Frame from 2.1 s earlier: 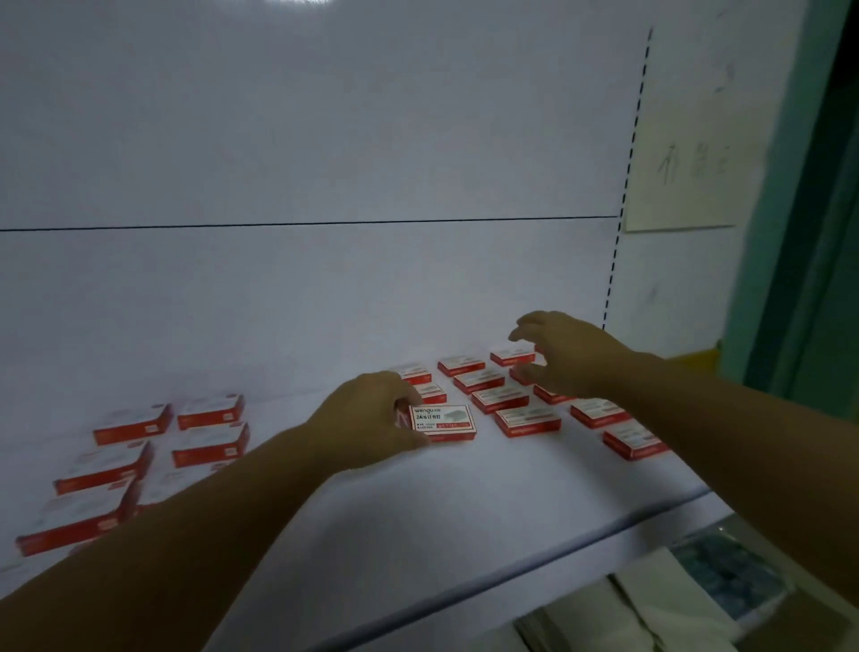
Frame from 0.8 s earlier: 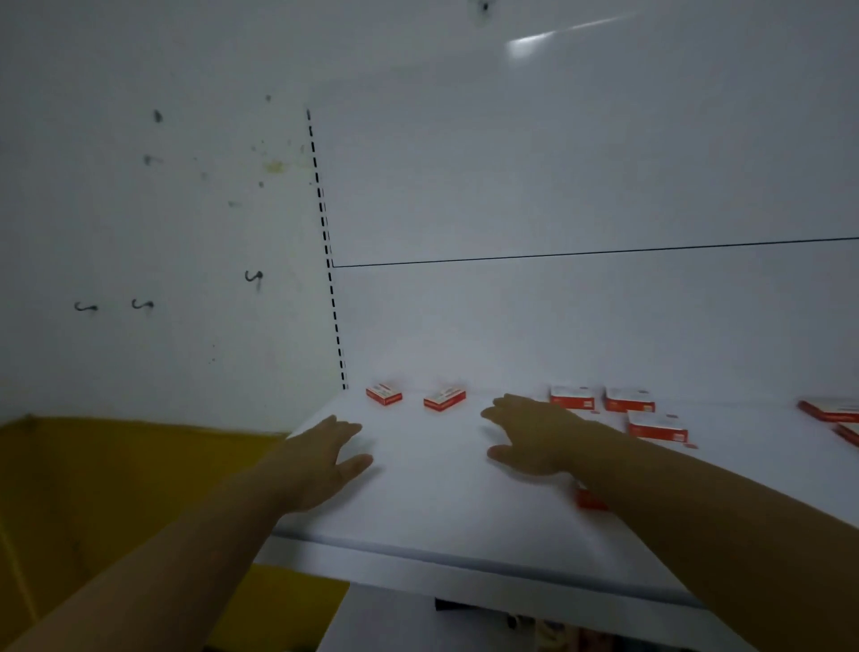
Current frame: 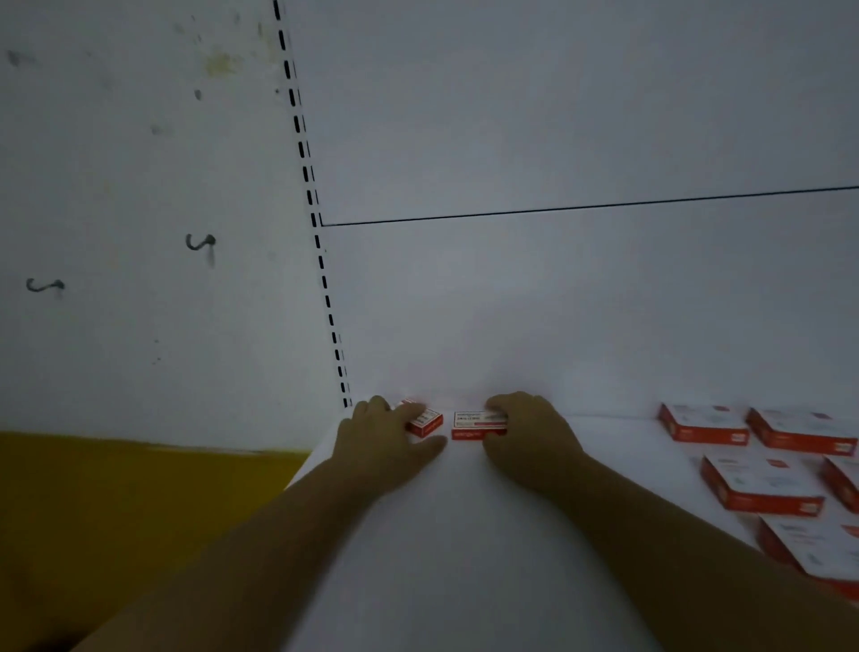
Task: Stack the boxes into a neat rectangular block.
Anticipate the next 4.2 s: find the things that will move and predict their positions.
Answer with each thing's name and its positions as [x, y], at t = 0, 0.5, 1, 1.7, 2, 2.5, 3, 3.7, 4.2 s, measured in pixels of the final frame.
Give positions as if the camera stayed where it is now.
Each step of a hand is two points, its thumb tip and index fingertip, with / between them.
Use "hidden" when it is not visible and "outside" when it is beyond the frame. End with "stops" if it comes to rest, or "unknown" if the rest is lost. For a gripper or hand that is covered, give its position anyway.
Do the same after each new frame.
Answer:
red and white staple box: [425, 421] [430, 427] [426, 406] outside outside outside outside outside hidden
red and white staple box: [476, 425] [486, 424] [499, 418] outside outside outside outside outside hidden
left hand: [444, 434]/[422, 398] [438, 446]/[409, 406] [419, 423]/[404, 399] outside outside outside outside outside outside
right hand: [487, 427]/[484, 395] [483, 433]/[480, 415] [497, 439]/[505, 403] outside unknown

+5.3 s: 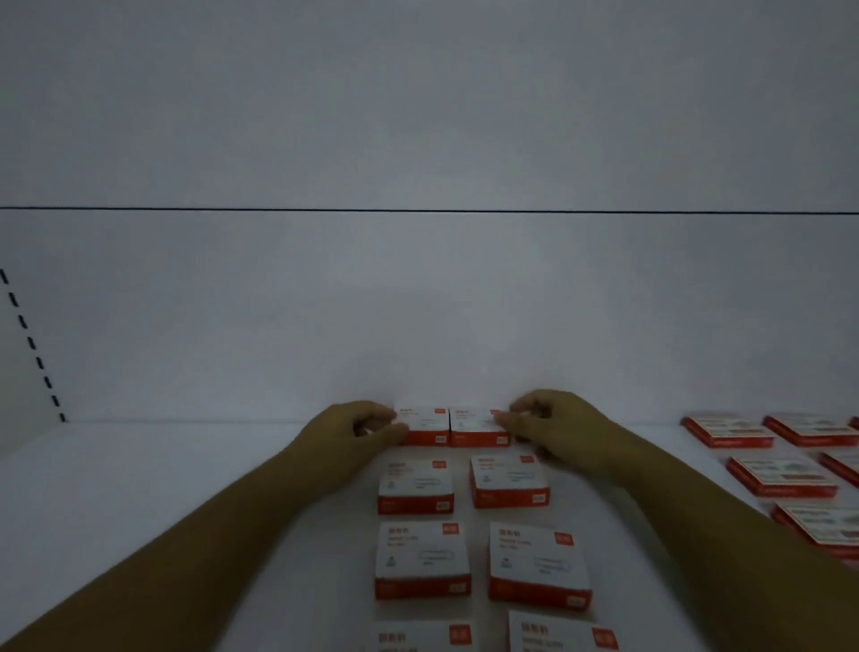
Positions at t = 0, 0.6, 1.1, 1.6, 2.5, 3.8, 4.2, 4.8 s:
white and red paper clip box: [416, 485] [420, 454] [423, 452] stops
white and red paper clip box: [509, 479] [481, 454] [487, 455] [483, 453] stops
white and red paper clip box: [423, 558] [423, 558] [423, 558] [423, 558] [425, 515] [425, 480] stops
white and red paper clip box: [538, 563] [538, 563] [538, 563] [538, 563] [502, 504] [485, 481] stops
white and red paper clip box: [423, 637] [423, 637] [423, 637] [423, 637] [423, 637] hidden [423, 535] [421, 531]
white and red paper clip box: [564, 635] [564, 635] [564, 635] [564, 635] [564, 635] hidden [503, 543] [498, 530]
left hand: [405, 424]/[404, 416] [408, 457]/[405, 429] [416, 459]/[404, 421] [415, 457]/[406, 424] [414, 529]/[409, 476] unknown
right hand: [490, 418]/[505, 415] [482, 472]/[488, 414] [488, 468]/[492, 425] [482, 463]/[480, 419] [507, 519]/[496, 474] unknown

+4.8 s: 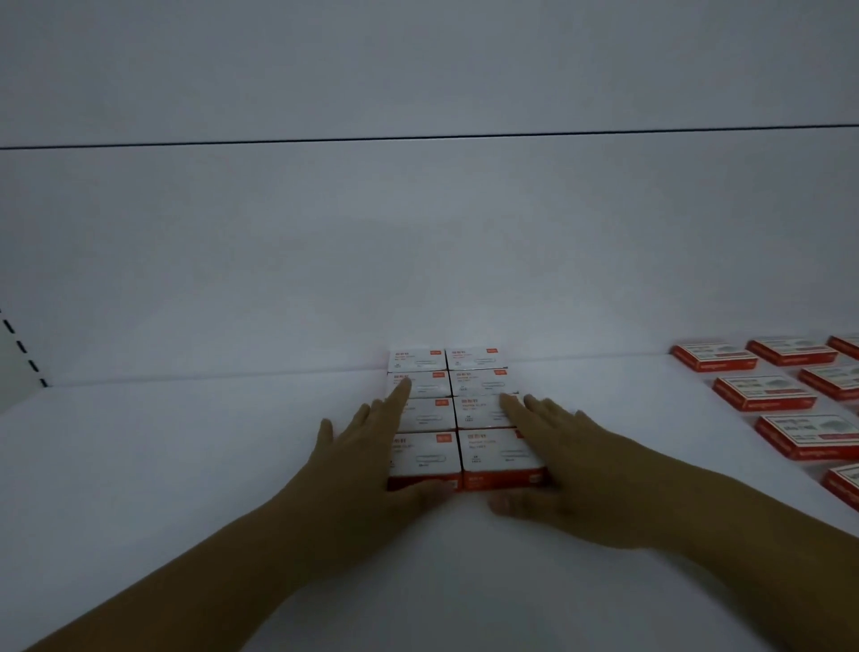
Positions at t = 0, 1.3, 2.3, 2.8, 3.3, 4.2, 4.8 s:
red and white staple box: [713, 355] [713, 355] [713, 355] [713, 355] [713, 355] [640, 356] [676, 351]
red and white staple box: [791, 350] [791, 350] [791, 350] [791, 350] [791, 350] [695, 353] [721, 352]
left hand: [453, 478]/[408, 365] [408, 359]/[396, 361] [455, 485]/[448, 375] unknown
right hand: [486, 495]/[496, 381] [470, 368]/[474, 349] [480, 501]/[473, 369] [503, 489]/[492, 363] [853, 337]/[837, 340] [697, 354]/[722, 360] outside/[845, 371]

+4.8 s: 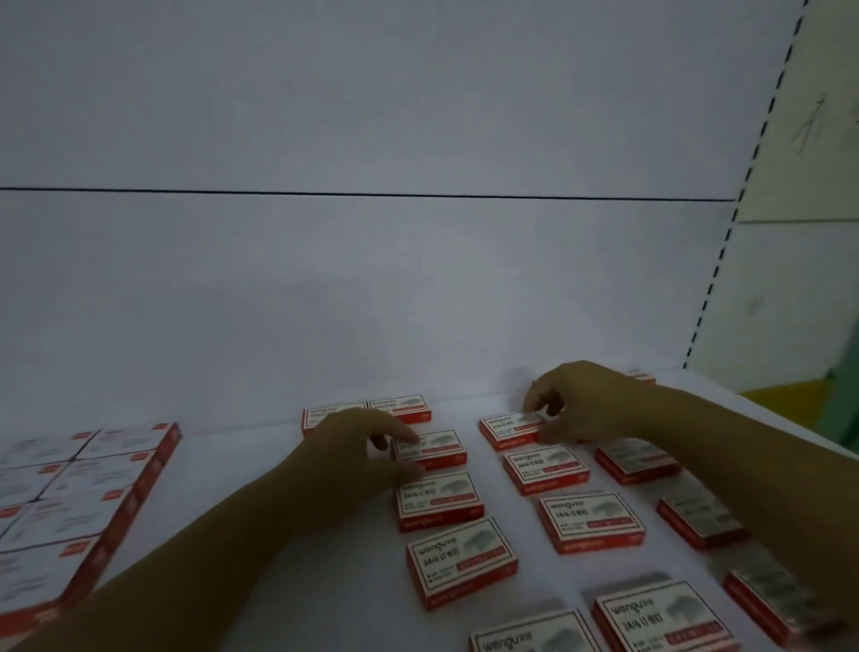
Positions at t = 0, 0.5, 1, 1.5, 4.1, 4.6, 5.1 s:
red and white staple box: [432, 449] [354, 455] [342, 438] hidden [344, 432] stops
red and white staple box: [511, 429] [412, 438] [402, 429] hidden [404, 425] stops
red and white staple box: [438, 499] [438, 499] [438, 499] [416, 488] [344, 460] stops
red and white staple box: [545, 468] [545, 468] [545, 468] [545, 468] [412, 448] stops
red and white staple box: [534, 637] [534, 637] [534, 637] [534, 637] hidden hidden [344, 544]
red and white staple box: [664, 621] [664, 621] [664, 621] [664, 621] hidden hidden [426, 525]
left hand: [422, 465]/[422, 435] [345, 463]/[333, 445] [339, 445]/[323, 418] [437, 485]/[428, 446] unknown
right hand: [530, 436]/[518, 417] [412, 448]/[419, 419] [407, 441]/[413, 411] [523, 452]/[510, 428] unknown

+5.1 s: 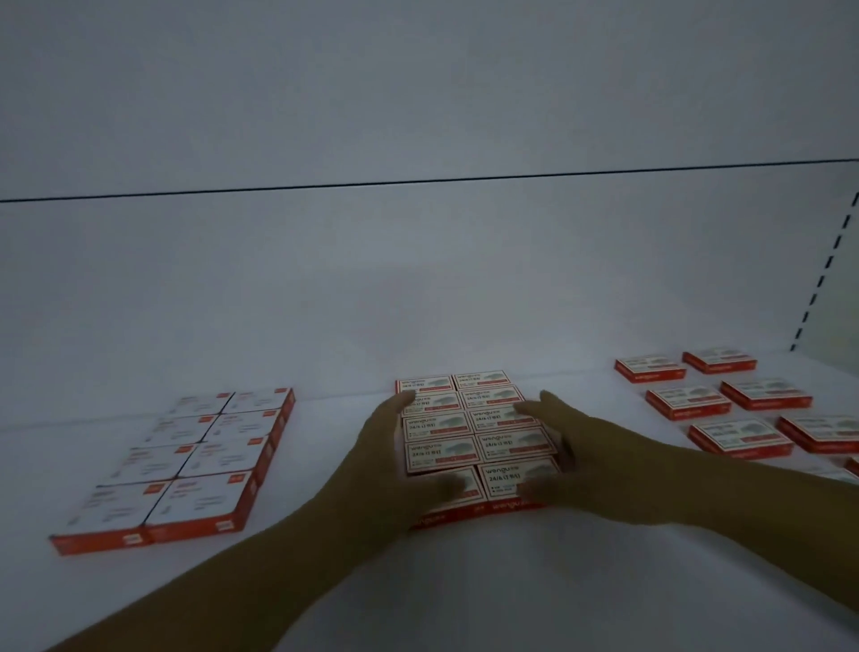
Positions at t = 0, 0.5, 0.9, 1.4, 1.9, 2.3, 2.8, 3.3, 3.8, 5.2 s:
red and white staple box: outside outside outside outside outside outside [856, 510] [464, 358] [428, 375] [463, 377]
red and white staple box: hidden hidden hidden hidden hidden outside outside [557, 352] [487, 371] [503, 370]
left hand: [472, 468]/[428, 392] [422, 403]/[416, 383] [428, 386]/[440, 395] [413, 382]/[419, 385] [435, 378]/[426, 350] outside outside [458, 381]/[443, 335] [422, 392]/[413, 381] [836, 520]/[787, 447]
right hand: [497, 452]/[508, 385] [493, 405]/[496, 382] [477, 382]/[497, 366] [493, 374]/[511, 356] [508, 387]/[508, 370] outside outside [554, 371]/[555, 334] [490, 382]/[498, 368] outside

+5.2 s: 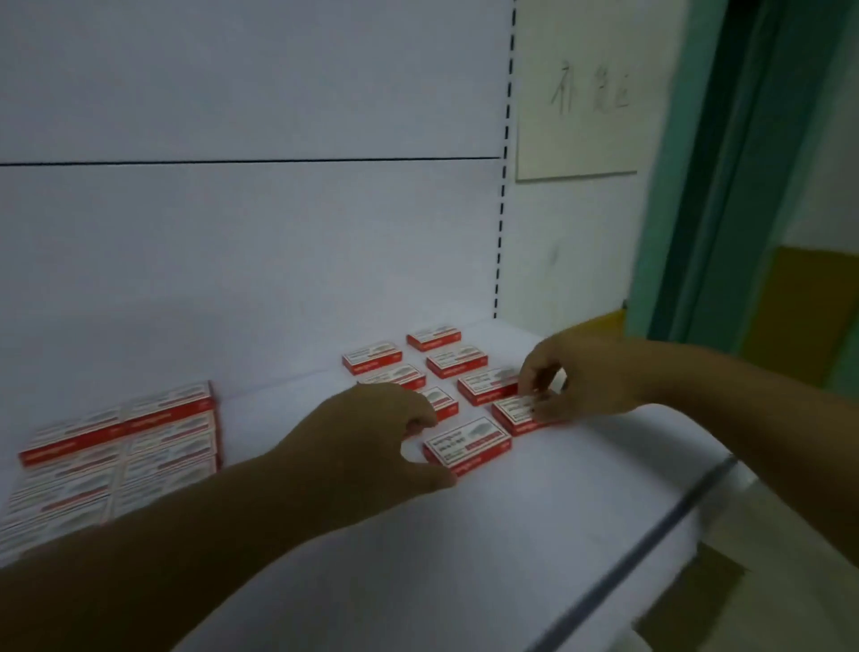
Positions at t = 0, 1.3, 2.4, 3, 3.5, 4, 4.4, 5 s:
red and white staple box: [467, 445] [71, 454] stops
red and white staple box: [525, 411] [181, 423] [172, 419] stops
red and white staple box: [436, 405] [436, 405] [436, 405] [381, 397] [81, 445] [59, 483] stops
red and white staple box: [489, 384] [489, 384] [478, 393] [452, 382] [217, 413] [183, 444] [176, 446] [169, 447]
left hand: [462, 467]/[444, 409] [55, 471]/[39, 457] [363, 438]/[360, 396] [376, 409]/[364, 371] [68, 470]/[50, 416] [36, 507]/[44, 467] [42, 507]/[34, 468] [389, 404]/[373, 358]
right hand: [521, 416]/[514, 403] [196, 422]/[192, 400] [436, 386]/[426, 373] [458, 401]/[458, 361] [216, 441]/[215, 393] [181, 456]/[186, 433] [177, 462]/[175, 436] [460, 380]/[445, 339]

